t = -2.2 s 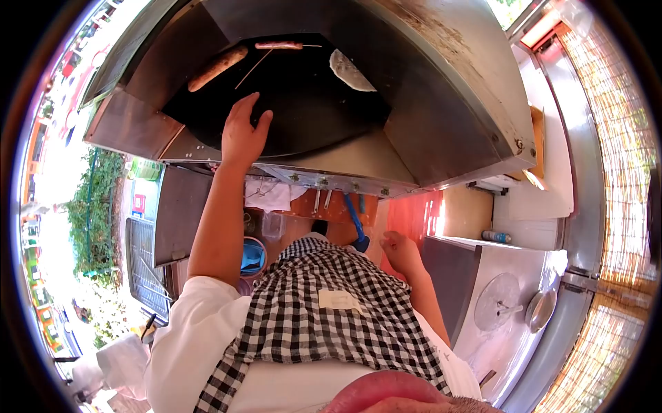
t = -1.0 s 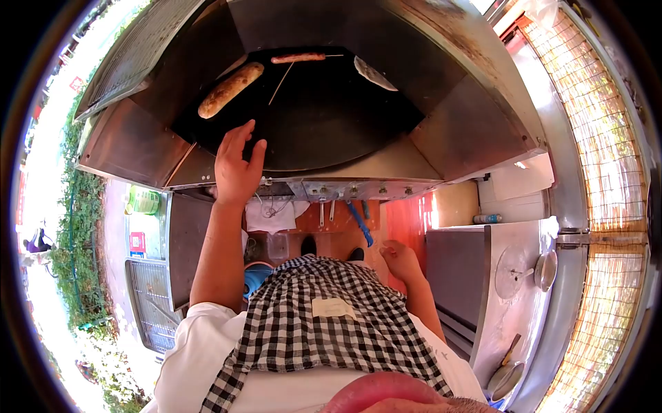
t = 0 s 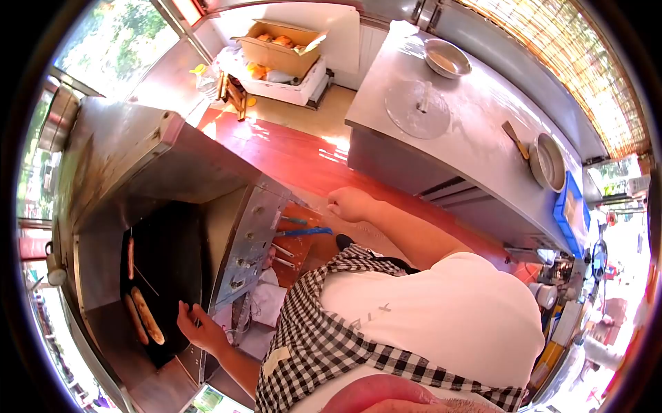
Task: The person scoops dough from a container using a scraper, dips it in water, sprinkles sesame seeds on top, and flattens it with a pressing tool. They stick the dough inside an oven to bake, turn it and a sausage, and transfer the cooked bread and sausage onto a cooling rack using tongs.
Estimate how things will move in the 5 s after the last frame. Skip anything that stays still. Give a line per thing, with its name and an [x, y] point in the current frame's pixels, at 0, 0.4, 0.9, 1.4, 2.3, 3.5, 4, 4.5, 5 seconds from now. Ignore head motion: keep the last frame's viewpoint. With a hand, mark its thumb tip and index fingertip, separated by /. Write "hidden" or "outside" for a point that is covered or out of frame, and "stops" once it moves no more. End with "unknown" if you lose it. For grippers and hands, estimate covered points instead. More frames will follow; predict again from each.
metal tongs: outside outside outside outside outside [178, 341] [189, 306] [179, 309] [202, 346]
oblong golden bread: [148, 316] [148, 316] [148, 316] [148, 316] [148, 316] [148, 316] [148, 316] [157, 301] [180, 345]
left hand: [193, 307]/[181, 301] [211, 278]/[197, 270] [230, 314]/[212, 312] [241, 364]/[227, 365] outside [263, 344]/[262, 330] [294, 352]/[294, 353] [327, 375]/[333, 373] [338, 368]/[342, 365]
right hand: [330, 208]/[333, 206] [376, 169]/[377, 169] [334, 194]/[337, 192] [307, 233]/[310, 228] [294, 317]/[293, 311] [224, 354]/[221, 346] [217, 296]/[227, 296] [195, 303]/[202, 303] [226, 328]/[233, 329]

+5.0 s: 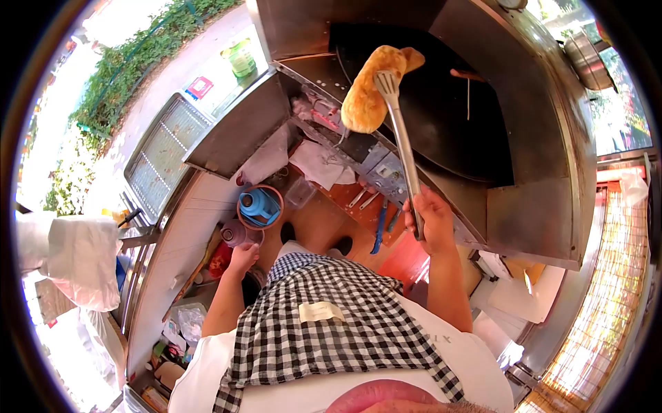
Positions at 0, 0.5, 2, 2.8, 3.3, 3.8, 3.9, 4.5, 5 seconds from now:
metal tongs: [403, 150] [149, 189] [472, 116] [439, 109] [114, 191] [134, 199] [139, 194] [157, 180] [176, 163]
oblong golden bread: [372, 90] [206, 141] [146, 200] stops
oblong golden bread: [411, 59] [411, 59] [411, 59] [423, 82] [165, 141] [138, 191] [139, 188] stops
left hand: [257, 244]/[259, 248] [229, 245]/[231, 250] [247, 244]/[248, 248] [237, 247]/[239, 250] [216, 268]/[221, 271] [228, 307]/[232, 311] [228, 306]/[232, 309] [208, 260]/[211, 262] [221, 261]/[223, 266]
right hand: [416, 195]/[408, 198] [269, 191]/[267, 191] [418, 175]/[408, 170] [454, 167]/[446, 168] [220, 173]/[221, 169] [179, 186]/[185, 190] [182, 187]/[187, 191] [198, 187]/[203, 191] [265, 186]/[266, 177]

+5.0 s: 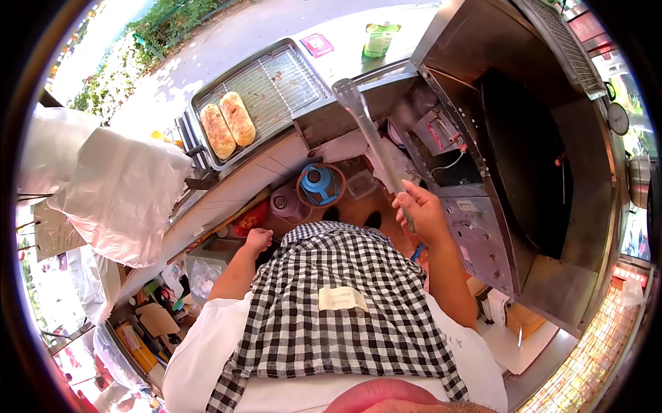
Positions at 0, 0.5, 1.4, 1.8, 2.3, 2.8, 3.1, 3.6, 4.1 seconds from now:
metal tongs: [374, 145] [448, 166] [530, 229] [558, 226] [569, 197] [539, 228] [537, 244] [542, 235] [545, 243]
sausage on a stick: [560, 161] [560, 161] [560, 161] [560, 161] [553, 161] [544, 161] [536, 163] [534, 169] [538, 174]
left hand: [273, 230]/[273, 235] [292, 204]/[291, 210] [304, 197]/[303, 202] [307, 198]/[306, 204] [292, 210]/[293, 214] [307, 203]/[306, 207] [339, 180]/[337, 178] [322, 203]/[319, 200] [346, 197]/[344, 190]
right hand: [400, 194]/[395, 182] [449, 217]/[444, 204] [510, 259]/[500, 257] [537, 255]/[540, 255] [561, 210]/[564, 215] [522, 263]/[529, 262] [519, 281]/[524, 278] [528, 275]/[528, 271] [530, 283]/[527, 279]

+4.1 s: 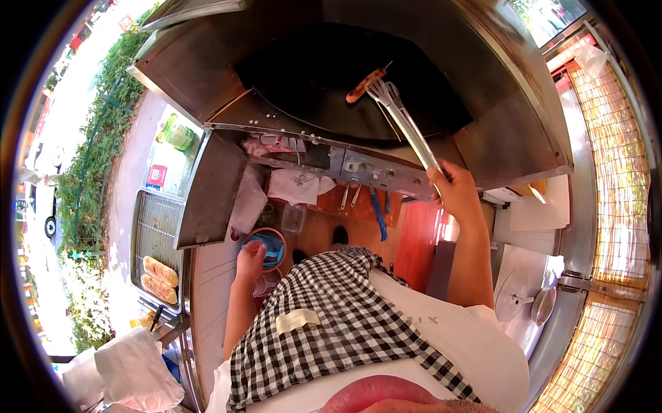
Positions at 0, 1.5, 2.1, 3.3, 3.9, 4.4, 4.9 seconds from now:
metal tongs: [408, 128] [435, 116] [440, 124] [447, 121] [420, 124] [383, 136] [227, 192]
sausage on a stick: [365, 86] [395, 82] [395, 82] [409, 84] [378, 88] [325, 100] [167, 195]
thin wooden skewer: [389, 122] [396, 101] [395, 98] [397, 89] [329, 98] [214, 233] [218, 301]
left hand: [263, 247]/[260, 244] [369, 148]/[357, 145] [361, 135]/[355, 136] [367, 113]/[361, 110] [286, 148]/[280, 149] [236, 257]/[235, 258] [251, 312]/[252, 316]
right hand: [430, 169]/[429, 168] [463, 155]/[469, 137] [468, 164]/[474, 146] [474, 159]/[480, 142] [453, 160]/[455, 145] [414, 174]/[413, 164] [272, 201]/[266, 194]

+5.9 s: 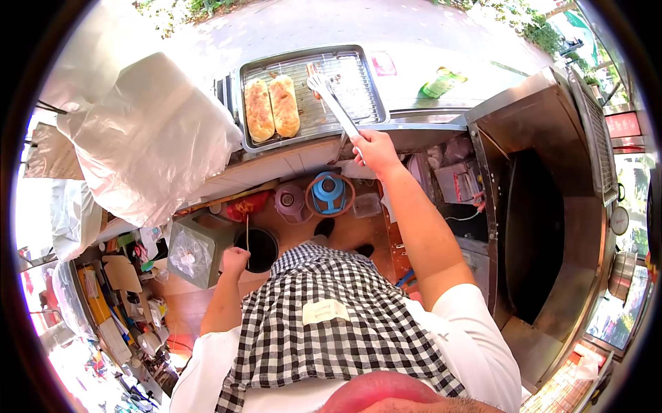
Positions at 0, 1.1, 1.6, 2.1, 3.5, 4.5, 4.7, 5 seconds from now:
metal tongs: [338, 110] [382, 75] [376, 97] [378, 87] [501, 312] [499, 349] [497, 355] [483, 365]
sausage on a stick: [314, 82] [346, 56] [345, 55] [344, 50] stops
thin wooden skewer: [247, 235] [253, 249] [264, 225] [252, 250] [452, 246] [475, 293] [479, 295] [478, 310]
left hand: [247, 254]/[246, 256] [255, 268]/[255, 271] [262, 247]/[262, 249] [255, 271]/[254, 272] [431, 251]/[429, 249] [455, 300]/[454, 297] [460, 300]/[459, 297] [462, 310]/[460, 307]
right hand: [354, 136]/[352, 142] [410, 97]/[416, 87] [386, 109]/[381, 116] [386, 98]/[380, 105] [477, 342]/[460, 340] [477, 370]/[466, 369] [473, 375]/[463, 372] [456, 383]/[449, 377]

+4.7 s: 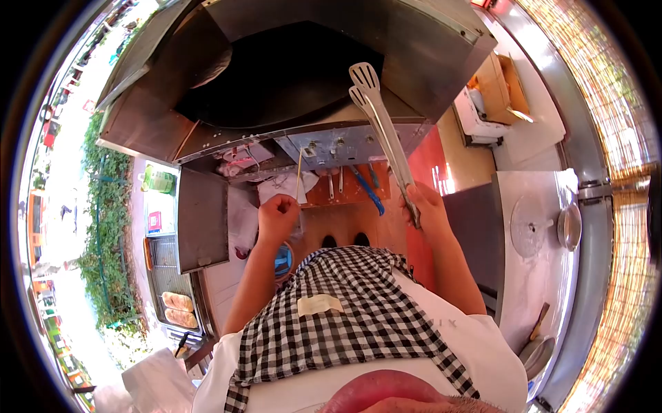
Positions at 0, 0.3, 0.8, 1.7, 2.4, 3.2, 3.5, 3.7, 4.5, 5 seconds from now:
metal tongs: [387, 141] [408, 160] [471, 236] [395, 190] [388, 188] [460, 226] [516, 288] [521, 305] [534, 302] [534, 302]
thin wooden skewer: [298, 173] [324, 170] [386, 182] [193, 157] [190, 142] hidden hidden hidden hidden hidden
left hand: [296, 204]/[294, 204] [313, 198]/[311, 199] [366, 204]/[362, 202] [189, 179]/[190, 177] [178, 165]/[173, 168] [293, 202]/[292, 198] [323, 203]/[323, 199] [335, 211]/[334, 207] [341, 209]/[336, 211] [441, 189]/[438, 188]
right hand: [412, 185]/[404, 200] [419, 214]/[411, 220] [466, 268]/[458, 270] [405, 241]/[405, 232] [382, 241]/[384, 232] [446, 280]/[446, 273] [493, 314]/[490, 315] [504, 320]/[504, 328] [515, 326]/[511, 328] [496, 376]/[489, 381]

